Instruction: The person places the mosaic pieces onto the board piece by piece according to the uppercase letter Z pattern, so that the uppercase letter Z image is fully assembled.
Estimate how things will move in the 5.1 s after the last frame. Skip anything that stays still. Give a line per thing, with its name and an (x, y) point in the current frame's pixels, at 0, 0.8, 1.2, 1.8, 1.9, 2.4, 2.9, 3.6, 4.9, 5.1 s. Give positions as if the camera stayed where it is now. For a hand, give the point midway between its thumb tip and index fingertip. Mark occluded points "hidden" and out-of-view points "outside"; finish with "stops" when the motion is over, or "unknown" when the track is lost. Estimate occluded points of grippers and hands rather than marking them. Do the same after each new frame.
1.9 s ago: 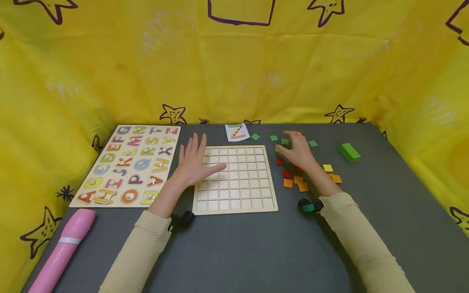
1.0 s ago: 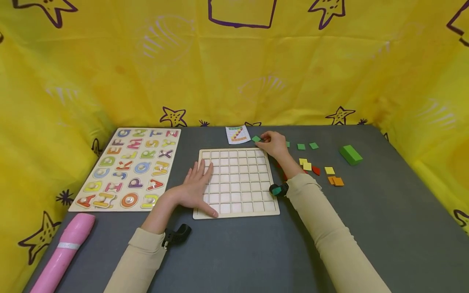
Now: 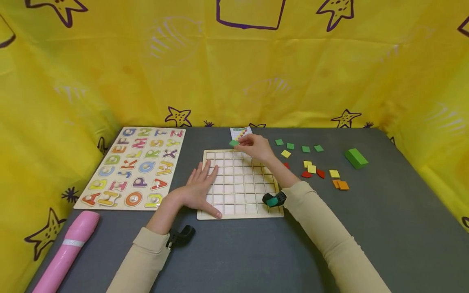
green square tile: (234, 143) (220, 154) stops
green square tile: (279, 142) (279, 142) (279, 142) (279, 142) (279, 143) (275, 141) (243, 147) (229, 154) stops
right hand: (235, 145) (221, 154) (226, 152) (278, 140) (279, 140) (276, 142) (244, 151) (232, 152) (288, 145) (289, 146)

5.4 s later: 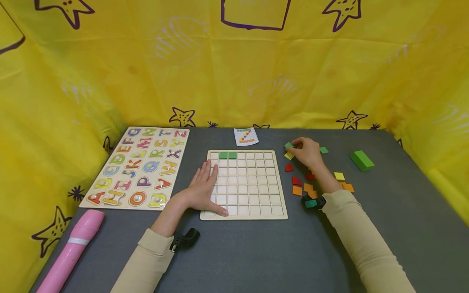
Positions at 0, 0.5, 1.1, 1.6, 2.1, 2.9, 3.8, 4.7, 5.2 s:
green square tile: (289, 146) (262, 148) (243, 154) stops
green square tile: (310, 151) (310, 151) (310, 151) (310, 151) (309, 151) (308, 151) (269, 151) (251, 155) (251, 155)
right hand: (288, 147) (261, 149) (239, 155) (246, 153) (284, 147) (308, 151) (270, 153) (253, 153) (288, 147)

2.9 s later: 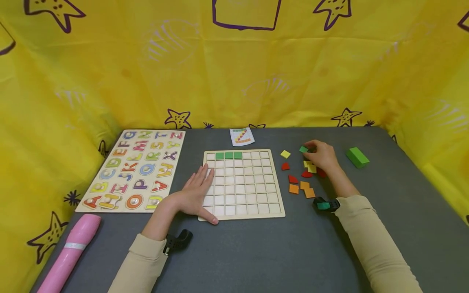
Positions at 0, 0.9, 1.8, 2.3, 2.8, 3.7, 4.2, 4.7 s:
green square tile: (303, 150) (265, 150) (247, 155) stops
green square tile: (319, 148) (319, 148) (319, 148) (319, 148) (316, 147) (276, 148) (256, 153) (255, 154)
right hand: (304, 149) (265, 152) (249, 153) (284, 146) (313, 147) (276, 148) (254, 154) (256, 151)

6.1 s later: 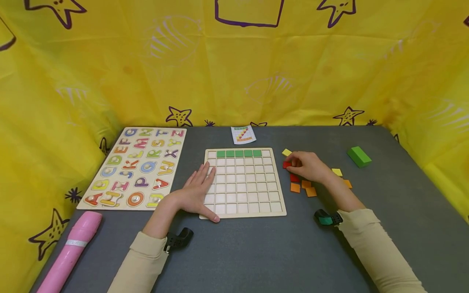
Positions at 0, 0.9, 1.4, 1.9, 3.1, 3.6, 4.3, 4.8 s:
red quarter-circle tile: (287, 164) (261, 160) stops
yellow square tile: (287, 152) hidden hidden hidden (281, 153) (261, 158) (250, 160) (250, 160)
right hand: (286, 166) (259, 162) (259, 160) (261, 157) (280, 154) (260, 160) (250, 159) (277, 162)

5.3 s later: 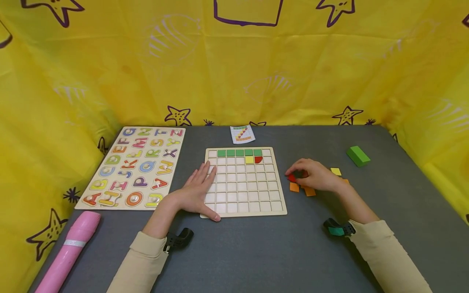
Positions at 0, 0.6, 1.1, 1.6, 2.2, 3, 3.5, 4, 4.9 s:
red quarter-circle tile: (292, 177) (287, 177) (273, 170) (255, 168) (250, 168) stops
yellow square tile: (313, 167) (313, 167) (313, 167) (313, 167) (313, 167) (313, 167) (313, 167) (297, 163) (248, 167)
right hand: (290, 178) (285, 179) (272, 173) (253, 171) (249, 168) (292, 162) (312, 168) (296, 164) (246, 169)

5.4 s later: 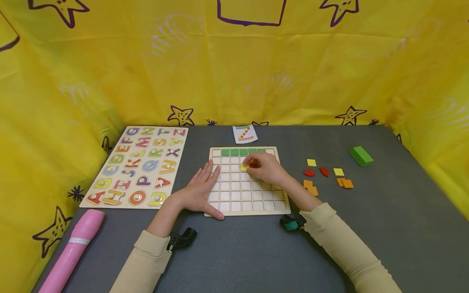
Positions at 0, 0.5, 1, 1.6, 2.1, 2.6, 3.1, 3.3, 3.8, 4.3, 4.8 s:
red quarter-circle tile: (309, 173) (309, 173) (303, 171) (297, 170) (280, 169) (251, 172) (246, 175) stops
yellow square tile: (311, 163) (311, 163) (311, 163) (311, 163) (311, 163) (311, 163) (311, 163) (311, 163) (311, 163) (311, 163) (296, 164)
right hand: (243, 168) (257, 163) (300, 170) (297, 172) (280, 171) (250, 175) (245, 175) (245, 175) (258, 168) (303, 162) (294, 164)

